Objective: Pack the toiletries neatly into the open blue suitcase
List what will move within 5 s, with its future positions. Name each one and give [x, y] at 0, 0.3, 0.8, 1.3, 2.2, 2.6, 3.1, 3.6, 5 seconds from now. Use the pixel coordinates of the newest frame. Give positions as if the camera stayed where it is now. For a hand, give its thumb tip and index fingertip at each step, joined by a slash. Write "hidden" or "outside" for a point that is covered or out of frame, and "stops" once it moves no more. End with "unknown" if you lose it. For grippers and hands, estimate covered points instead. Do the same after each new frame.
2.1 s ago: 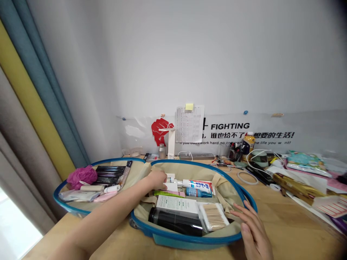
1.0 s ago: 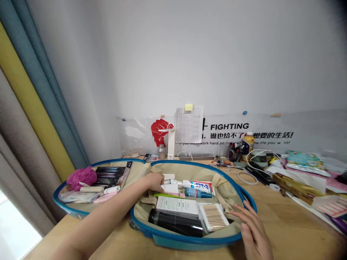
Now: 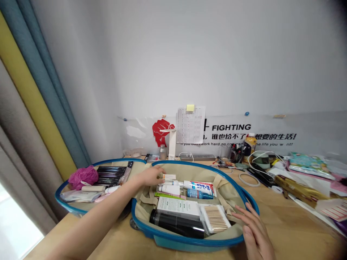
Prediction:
cream cosmetic tube: [93, 188] [93, 188] [93, 188] [93, 188] [93, 188] [93, 188] [97, 188] [99, 188] [173, 171]
small white tube: [112, 190] [112, 190] [114, 188] [124, 168] [169, 176] stops
left hand: [163, 182]/[165, 174] [130, 164]/[130, 161] [114, 190]/[114, 186] [124, 171]/[126, 168] [169, 179]/[169, 175] [170, 177]/[170, 174] [137, 166]/[137, 162] [101, 191]/[101, 187] [172, 174]/[173, 169]

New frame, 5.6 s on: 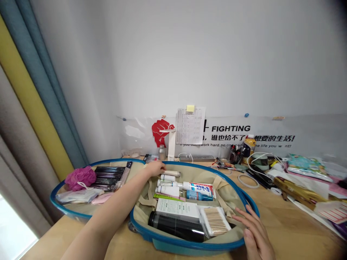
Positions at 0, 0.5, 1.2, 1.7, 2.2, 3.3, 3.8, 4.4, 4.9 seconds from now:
pink sponge in clear wrapper: [102, 198] [102, 198] [102, 198] [103, 198] [108, 189] [175, 216] [174, 214] [175, 215] [172, 214]
left hand: [165, 172]/[165, 168] [166, 173]/[165, 170] [128, 165]/[128, 167] [87, 209]/[109, 191] [104, 184]/[112, 182] [177, 216]/[178, 206] [171, 215]/[181, 206] [174, 225]/[180, 207] [170, 211]/[175, 197]

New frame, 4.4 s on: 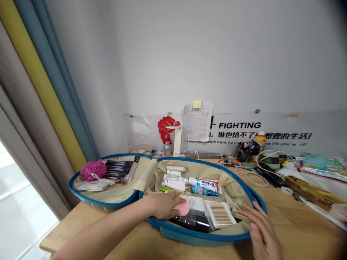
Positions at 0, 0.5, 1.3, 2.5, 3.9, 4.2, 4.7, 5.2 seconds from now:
small clear glass bottle: [126, 179] [126, 179] [125, 179] [183, 169] [189, 181] [189, 182] [190, 184] [190, 186]
left hand: [180, 216]/[186, 200] [177, 203]/[181, 191] [130, 182]/[127, 181] [185, 173]/[183, 168] [195, 179]/[193, 179] [195, 179]/[193, 178] [195, 183]/[192, 180] [195, 185]/[193, 182]

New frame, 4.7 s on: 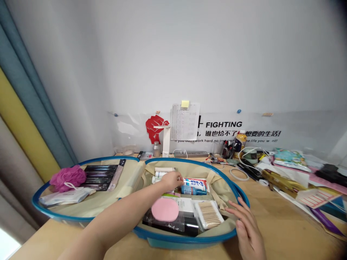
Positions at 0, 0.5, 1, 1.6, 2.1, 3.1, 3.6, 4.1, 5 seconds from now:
left hand: [184, 183]/[181, 180] [184, 185]/[182, 182] [183, 183]/[181, 179] [186, 174]/[184, 171] [185, 183]/[183, 180] [187, 185]/[184, 181] [185, 182]/[183, 178] [186, 184]/[184, 180] [177, 163]/[177, 160]

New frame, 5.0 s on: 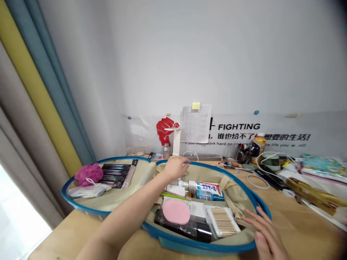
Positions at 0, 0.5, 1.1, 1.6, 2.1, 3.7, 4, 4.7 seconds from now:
magenta bath pouf: [89, 174] [93, 175] [91, 167] [191, 167] [220, 186] [217, 185] stops
white wet wipes pack: [88, 191] [88, 191] [88, 191] [88, 191] [88, 191] [83, 190] [102, 173] [199, 195]
left hand: [188, 166]/[188, 163] [103, 162]/[99, 160] [84, 160]/[82, 162] [179, 158]/[178, 158] [217, 183]/[214, 179] [103, 189]/[101, 187] [100, 169]/[102, 171] [190, 197]/[198, 183]

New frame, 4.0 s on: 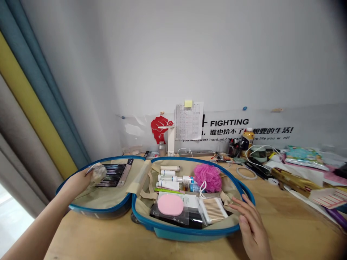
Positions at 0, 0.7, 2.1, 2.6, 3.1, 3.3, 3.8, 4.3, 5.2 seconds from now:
dark toothbrush multipack: [115, 174] [115, 174] [110, 174] [107, 169] [134, 172] [163, 193] [163, 193] [165, 193] [161, 190]
white wet wipes pack: [97, 173] [192, 188] [190, 190] stops
left hand: [96, 169]/[97, 170] [183, 190]/[190, 177] [120, 178]/[120, 170] [104, 174]/[112, 166] [114, 179]/[128, 167] [151, 191]/[162, 185] [150, 190]/[166, 188] [151, 195]/[164, 192] [109, 217]/[112, 210]
right hand: [239, 216]/[229, 206] [240, 216]/[229, 207] [240, 217]/[229, 206] [240, 217]/[229, 207] [239, 217]/[229, 206] [239, 217]/[229, 206] [239, 216]/[228, 206] [240, 216]/[229, 206] [211, 237]/[211, 227]

